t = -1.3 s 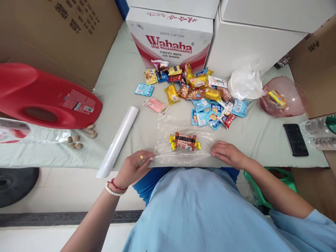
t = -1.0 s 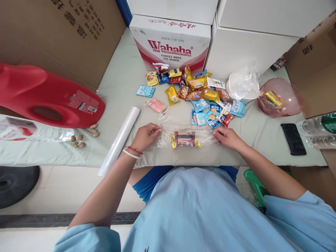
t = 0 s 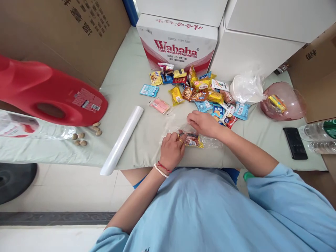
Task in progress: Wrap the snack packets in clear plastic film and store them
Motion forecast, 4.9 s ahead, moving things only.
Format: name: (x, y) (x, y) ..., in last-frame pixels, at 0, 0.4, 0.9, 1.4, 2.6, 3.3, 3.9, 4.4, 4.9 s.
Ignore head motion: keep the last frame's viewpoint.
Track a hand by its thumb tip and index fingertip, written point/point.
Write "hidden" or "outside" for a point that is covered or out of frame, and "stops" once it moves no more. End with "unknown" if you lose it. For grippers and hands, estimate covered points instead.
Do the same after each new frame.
brown and yellow snack packets: (190, 139) (185, 140) (185, 140) (183, 139) (189, 137) (180, 135) (181, 134) (179, 134) (182, 137)
clear plastic film sheet: (190, 137) (187, 138) (187, 139) (186, 138) (191, 136) (180, 134) (181, 133) (179, 134) (183, 136)
left hand: (184, 142)/(186, 136) (167, 139)/(171, 136) (169, 139)/(173, 135) (169, 136)/(164, 132) (186, 142)/(190, 141) (177, 135)/(166, 127) (178, 138)/(183, 132) (181, 135)/(168, 128) (184, 138)/(177, 135)
right hand: (189, 124)/(188, 125) (187, 147)/(183, 147) (186, 144)/(177, 137) (186, 146)/(175, 144) (202, 134)/(201, 135) (186, 132)/(184, 134) (187, 132)/(185, 135) (186, 133)/(185, 135) (189, 136)/(190, 137)

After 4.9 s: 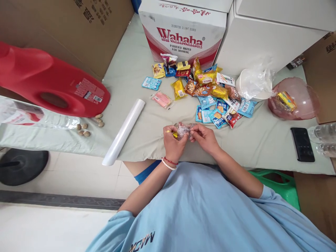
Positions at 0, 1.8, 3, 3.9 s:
brown and yellow snack packets: (183, 132) (283, 98) (289, 97) (289, 97)
clear plastic film sheet: (183, 131) (283, 98) (289, 97) (289, 97)
clear plastic bowl: hidden hidden (129, 31) (134, 78)
bunch of green and yellow snack packets: hidden hidden (128, 21) (133, 71)
left hand: (185, 133)/(178, 130) (183, 146)/(180, 136) (135, 58)/(132, 50) (135, 91)/(137, 93)
right hand: (189, 132)/(190, 133) (296, 101)/(291, 106) (231, 130)/(230, 131) (232, 130)/(230, 130)

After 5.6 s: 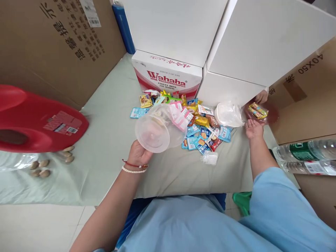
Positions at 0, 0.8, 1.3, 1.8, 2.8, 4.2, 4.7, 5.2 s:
clear plastic film sheet: (210, 158) (212, 159) (213, 160) (198, 164) (186, 167) (189, 164) (184, 168) (183, 170)
clear plastic bowl: (156, 130) (195, 145) (260, 149) (259, 108) stops
left hand: (151, 132)/(151, 123) (170, 154)/(172, 152) (208, 173)/(214, 165) (190, 169)/(194, 169) (177, 164)/(174, 165) (191, 177)/(182, 162) (158, 173)/(153, 174) (167, 159)/(165, 159)
right hand: (253, 120)/(256, 118) (211, 167)/(209, 164) (266, 153)/(265, 153) (254, 117)/(250, 117) (198, 166)/(197, 166) (200, 162)/(200, 162) (212, 164)/(212, 165) (201, 156)/(197, 155)

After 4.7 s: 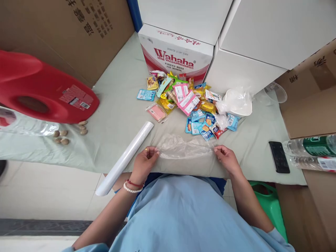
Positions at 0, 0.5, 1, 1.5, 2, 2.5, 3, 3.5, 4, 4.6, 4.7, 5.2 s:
clear plastic film sheet: (186, 148) (185, 150) (182, 152) (184, 143) (179, 143) (179, 145) (180, 144) (186, 155) (189, 143) (183, 140) (180, 142) (174, 146)
left hand: (161, 151)/(157, 152) (170, 139)/(168, 140) (163, 144)/(162, 144) (156, 139)/(154, 138) (198, 151)/(197, 155) (195, 145)/(188, 151) (196, 150)/(192, 150) (166, 133)/(160, 136) (173, 149)/(185, 140) (162, 157)/(170, 158) (161, 160)/(170, 160) (156, 161)/(162, 163)
right hand: (214, 148)/(214, 150) (203, 140)/(200, 140) (200, 138)/(201, 137) (221, 134)/(221, 135) (200, 157)/(196, 156) (203, 155)/(202, 149) (200, 150)/(199, 151) (217, 132)/(218, 132) (203, 131)/(203, 131) (210, 125)/(209, 126) (208, 127)/(207, 128) (188, 153)/(183, 146)

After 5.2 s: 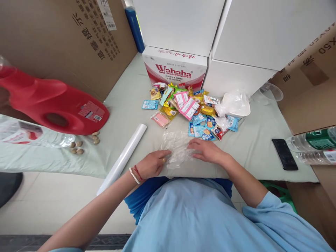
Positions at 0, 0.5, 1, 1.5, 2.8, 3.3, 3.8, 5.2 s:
clear plastic film sheet: (178, 148) (182, 150) (181, 149) (184, 154) (197, 159) (182, 155) stops
pink and white snack packet: (190, 109) (190, 109) (190, 109) (190, 109) (190, 109) (190, 109) (190, 109) (181, 156)
left hand: (162, 164)/(168, 165) (169, 156)/(158, 164) (169, 173)/(172, 176) (165, 166)/(162, 179) (182, 166)/(190, 158) (178, 177)/(173, 151) (172, 176)/(170, 151) (167, 162)/(170, 148)
right hand: (192, 154)/(187, 148) (211, 162)/(209, 161) (196, 138)/(197, 136) (209, 156)/(211, 148) (201, 178)/(199, 185) (217, 161)/(208, 161) (188, 143)/(186, 136) (183, 165)/(176, 157)

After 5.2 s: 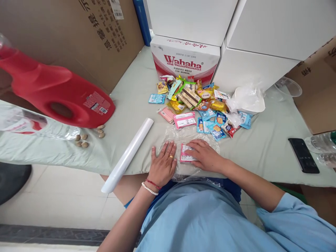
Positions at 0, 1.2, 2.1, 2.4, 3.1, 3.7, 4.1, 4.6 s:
clear plastic film sheet: (189, 154) (188, 155) (190, 150) (189, 143) (189, 143) (187, 149) (188, 152) (185, 156)
pink and white snack packet: (185, 120) (188, 153) (193, 150) (193, 150) (193, 148) (190, 151) (190, 152) (187, 154)
left hand: (175, 159)/(178, 145) (176, 159)/(178, 144) (161, 166)/(166, 165) (162, 136)/(161, 133) (187, 146)/(188, 142) (185, 146)/(185, 149) (173, 153)/(173, 154) (157, 142)/(156, 142)
right hand: (192, 163)/(185, 154) (194, 162)/(188, 145) (215, 165)/(209, 166) (217, 143)/(217, 146) (191, 131)/(191, 132) (191, 152)/(187, 153) (187, 157)/(186, 159) (187, 161)/(177, 160)

